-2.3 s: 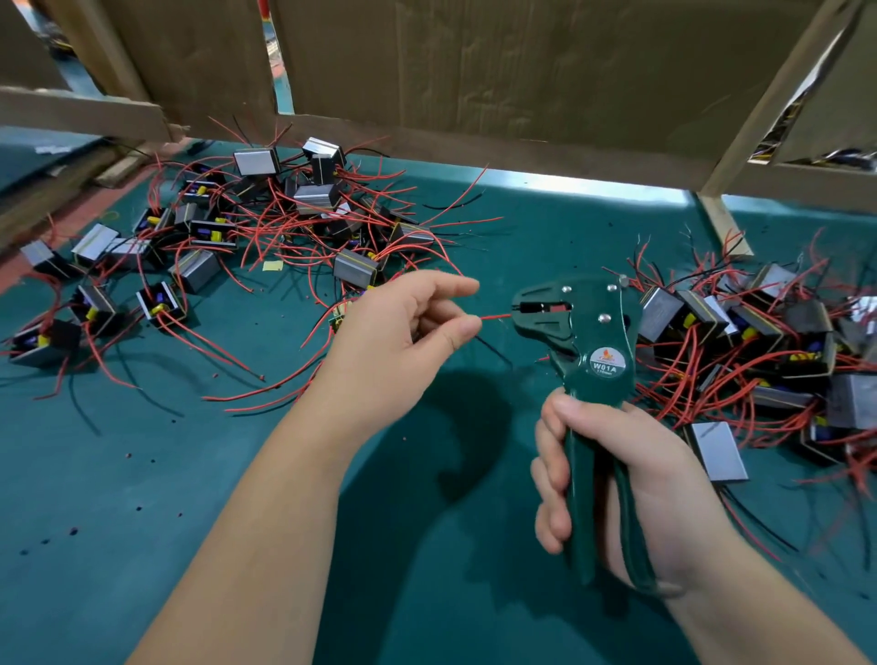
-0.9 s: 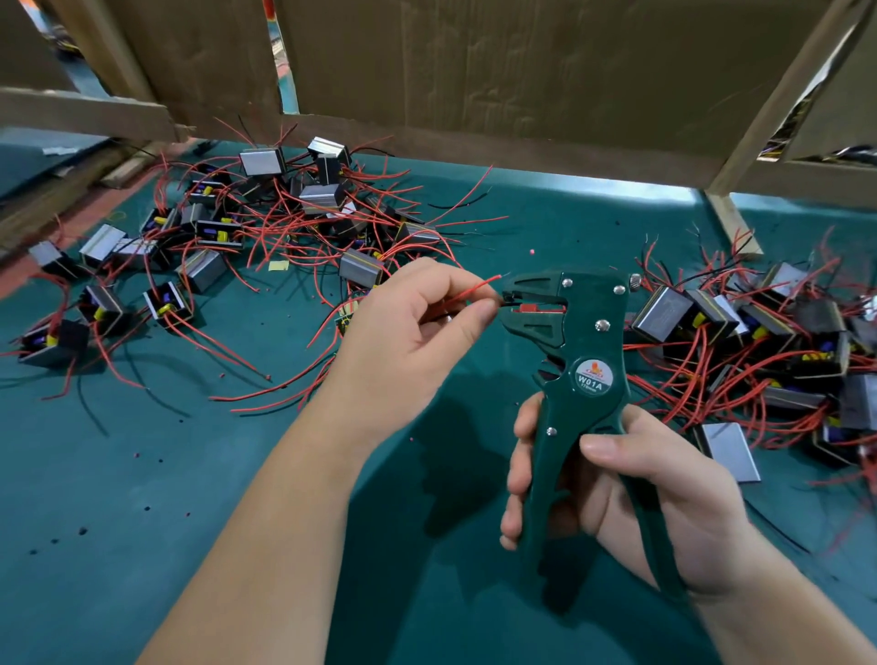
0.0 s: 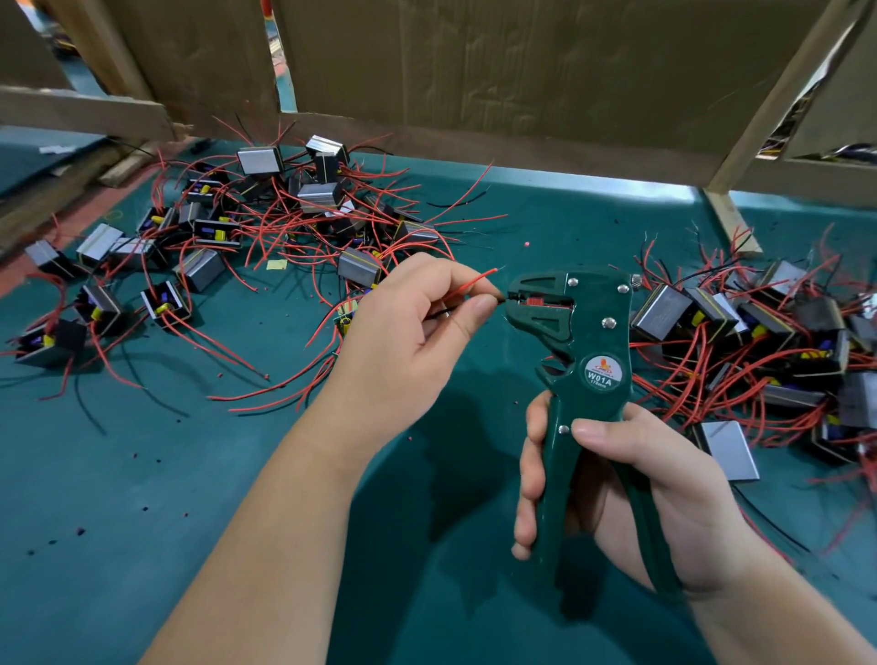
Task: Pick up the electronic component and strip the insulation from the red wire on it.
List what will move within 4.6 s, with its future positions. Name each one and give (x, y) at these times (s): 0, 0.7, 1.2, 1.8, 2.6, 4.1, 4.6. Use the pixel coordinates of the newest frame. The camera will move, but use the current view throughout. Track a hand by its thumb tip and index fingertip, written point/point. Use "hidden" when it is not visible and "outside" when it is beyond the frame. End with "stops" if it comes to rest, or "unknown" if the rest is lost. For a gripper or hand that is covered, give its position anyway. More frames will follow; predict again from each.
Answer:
green wire stripper: (598, 384) (565, 376) (619, 352) (661, 336) (684, 334) (678, 327) (648, 335)
silver component with wires: hidden (508, 354) (569, 302) (572, 321) (663, 298) hidden hidden
silver component with wires: (359, 267) (359, 267) (359, 267) (359, 267) (359, 267) (360, 223) (459, 332)
left hand: (486, 295)/(500, 293) (479, 295)/(493, 289) (490, 359)/(522, 296) (469, 368)/(525, 372) (366, 297)/(381, 283) (388, 243)/(366, 263) (468, 264)/(500, 299)
right hand: (575, 441)/(524, 431) (530, 467)/(478, 396) (566, 440)/(537, 378) (633, 436)/(565, 349) (602, 384)/(617, 302) (598, 376)/(605, 342) (598, 388)/(562, 325)

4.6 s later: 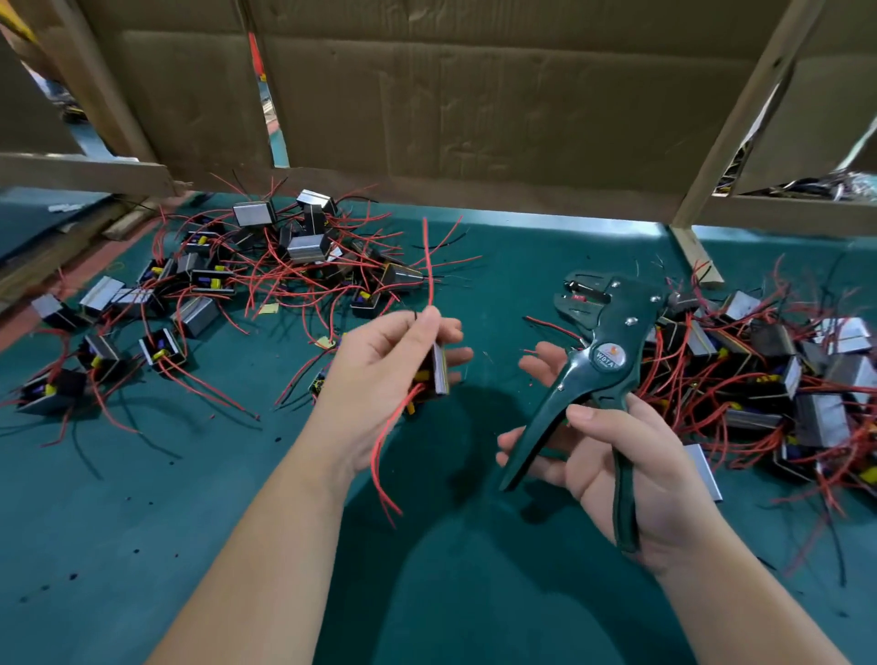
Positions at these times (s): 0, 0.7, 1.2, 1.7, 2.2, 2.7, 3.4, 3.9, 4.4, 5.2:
green wire stripper: (604, 367) (580, 390) (547, 406) (557, 418) (562, 417) (569, 392) (546, 414) (553, 414) (567, 391) (654, 356)
silver component with wires: (432, 370) (417, 417) (407, 412) (415, 423) (427, 423) (424, 423) (407, 431) (411, 431) (433, 431) (628, 319)
left hand: (438, 308)/(468, 339) (454, 334)/(468, 303) (457, 330)/(457, 318) (473, 332)/(480, 333) (472, 328)/(479, 337) (436, 306)/(469, 312) (465, 336)/(468, 342) (466, 341)/(471, 343) (419, 322)/(450, 332) (368, 352)/(353, 326)
right hand: (561, 418)/(529, 359) (560, 452)/(494, 387) (530, 457)/(461, 411) (517, 469)/(478, 442) (519, 466)/(489, 451) (558, 419)/(520, 428) (537, 468)/(481, 446) (528, 465)/(492, 458) (550, 440)/(487, 400) (606, 389)/(596, 372)

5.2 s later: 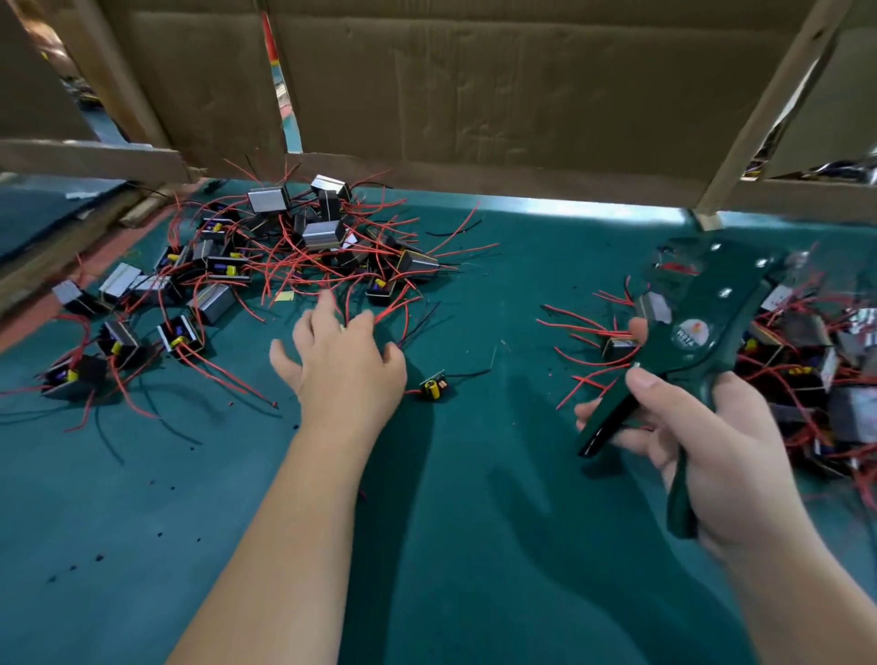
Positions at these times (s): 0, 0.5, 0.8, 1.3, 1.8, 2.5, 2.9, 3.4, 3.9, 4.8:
green wire stripper: (687, 346) (682, 346) (665, 351) (656, 357) (640, 362) (589, 380) (595, 376) (611, 374) (580, 389) (570, 411)
silver component with wires: (655, 307) (646, 311) (698, 380) stops
silver component with wires: (418, 265) (418, 265) (434, 260) (450, 269) (463, 327) (472, 370) (489, 393) (473, 426) hidden hidden
left hand: (384, 340)/(368, 314) (407, 267)/(412, 232) (446, 263)/(419, 256) (492, 293)/(426, 276) (453, 297)/(479, 294) (421, 326)/(366, 267) (482, 341)/(503, 327) (520, 382)/(518, 414) (482, 314)/(496, 337) (475, 319)/(480, 327)
right hand: (635, 380)/(623, 362) (625, 386)/(616, 344) (615, 396)/(606, 341) (609, 406)/(584, 352) (616, 430)/(545, 354) (619, 438)/(493, 408) (614, 437)/(499, 398) (637, 429)/(512, 391) (573, 454)/(498, 416) (544, 474)/(500, 455)

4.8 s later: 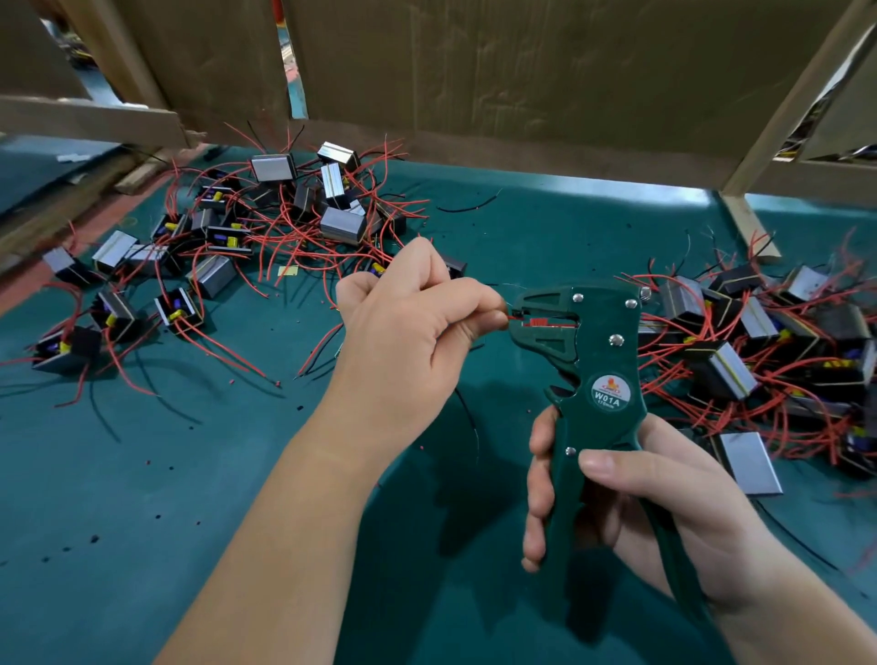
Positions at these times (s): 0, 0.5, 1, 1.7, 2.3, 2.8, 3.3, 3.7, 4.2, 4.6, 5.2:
green wire stripper: (604, 402) (609, 396) (629, 375) (603, 387) (641, 372) (652, 362) (605, 383) (603, 387) (600, 401) (617, 386) (577, 405)
left hand: (497, 299)/(502, 307) (503, 308)/(498, 302) (514, 327)/(448, 391) (468, 287)/(468, 315) (522, 345)/(523, 331) (536, 360)/(531, 370) (485, 310)/(498, 361) (499, 313)/(500, 320) (491, 308)/(492, 315) (489, 307)/(506, 304) (490, 290)/(496, 281)
right hand: (577, 469)/(523, 445) (580, 451)/(541, 444) (626, 399)/(559, 413) (607, 436)/(520, 415) (641, 430)/(526, 368) (660, 416)/(540, 363) (623, 436)/(514, 410) (617, 437)/(516, 415) (574, 461)/(518, 441) (570, 414)/(561, 441) (557, 486)/(486, 419)

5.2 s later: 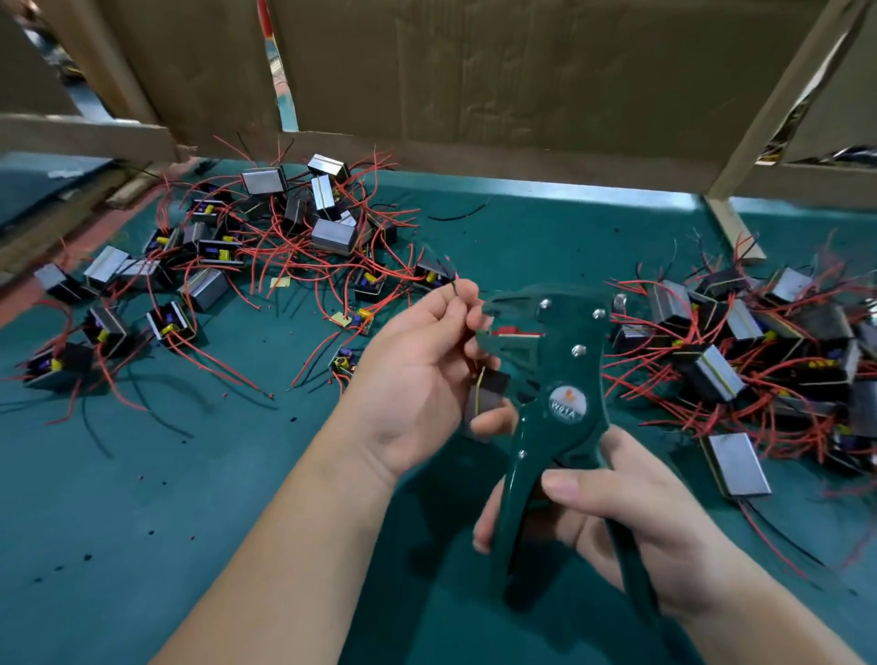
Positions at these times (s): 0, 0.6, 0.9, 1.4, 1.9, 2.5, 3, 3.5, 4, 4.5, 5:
green wire stripper: (563, 411) (752, 330) (705, 343) (691, 345) (649, 367) (595, 394) (598, 399) (601, 405) (599, 387) (580, 393) (585, 410)
silver component with wires: (486, 395) (665, 302) (663, 298) (691, 321) stops
silver component with wires: (434, 274) (434, 274) (451, 280) (396, 228) hidden hidden hidden hidden hidden (424, 342) (426, 344)
left hand: (477, 299)/(482, 291) (396, 309)/(416, 285) (422, 289)/(455, 253) (370, 152)/(406, 173) (461, 301)/(490, 329) (470, 313)/(511, 279) (487, 322)/(488, 330) (499, 312)/(508, 322) (491, 341)/(504, 345) (484, 321)/(490, 321) (490, 321)/(497, 320)
right hand: (544, 493)/(475, 427) (676, 373)/(662, 338) (644, 386)/(632, 353) (634, 391)/(630, 357) (661, 420)/(536, 388) (598, 434)/(507, 431) unknown

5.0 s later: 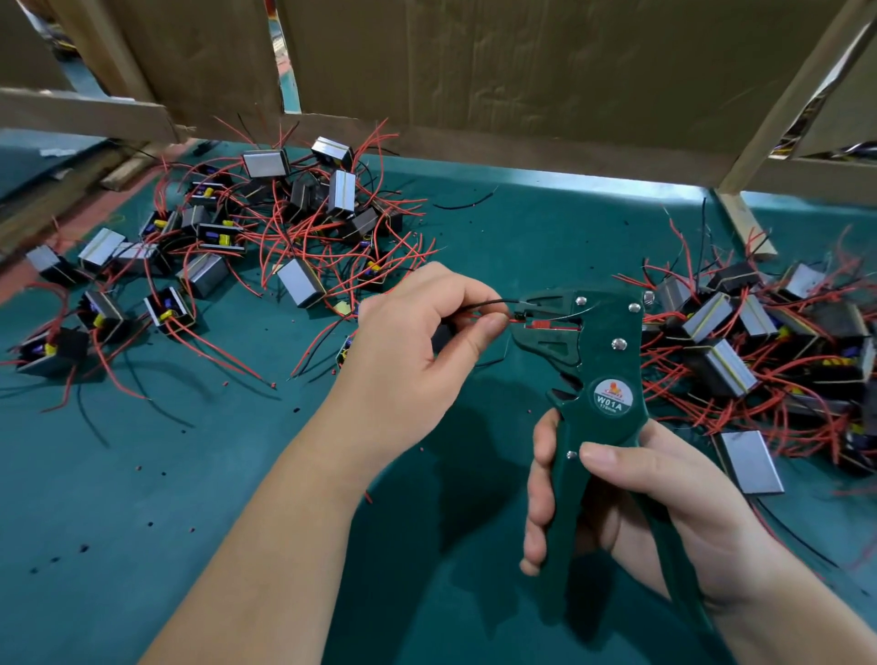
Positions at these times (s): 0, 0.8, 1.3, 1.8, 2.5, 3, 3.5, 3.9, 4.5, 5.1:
green wire stripper: (607, 407) (623, 380) (628, 385) (675, 364) (666, 361) (654, 349) (678, 340) (680, 348) (627, 350) (673, 332)
silver component with wires: (443, 336) (501, 343) (540, 348) (586, 358) (554, 387) hidden hidden hidden hidden hidden
silver component with wires: (299, 282) (299, 282) (299, 282) (299, 282) (311, 251) (306, 204) (456, 325) (424, 306) (454, 342) (482, 339)
left hand: (505, 313)/(512, 313) (487, 329)/(502, 265) (528, 332)/(512, 270) (435, 376)/(525, 334) (333, 259)/(313, 258) (298, 217)/(323, 214) (449, 323)/(497, 327) (423, 262)/(469, 297) (450, 291)/(486, 304) (471, 296)/(464, 289)
right hand: (575, 463)/(530, 452) (589, 387)/(563, 426) (605, 452)/(510, 378) (637, 436)/(564, 349) (689, 393)/(570, 383) (636, 336)/(593, 345) (651, 338)/(603, 341) (669, 354)/(611, 358) (635, 350)/(557, 344) (606, 364)/(584, 343)

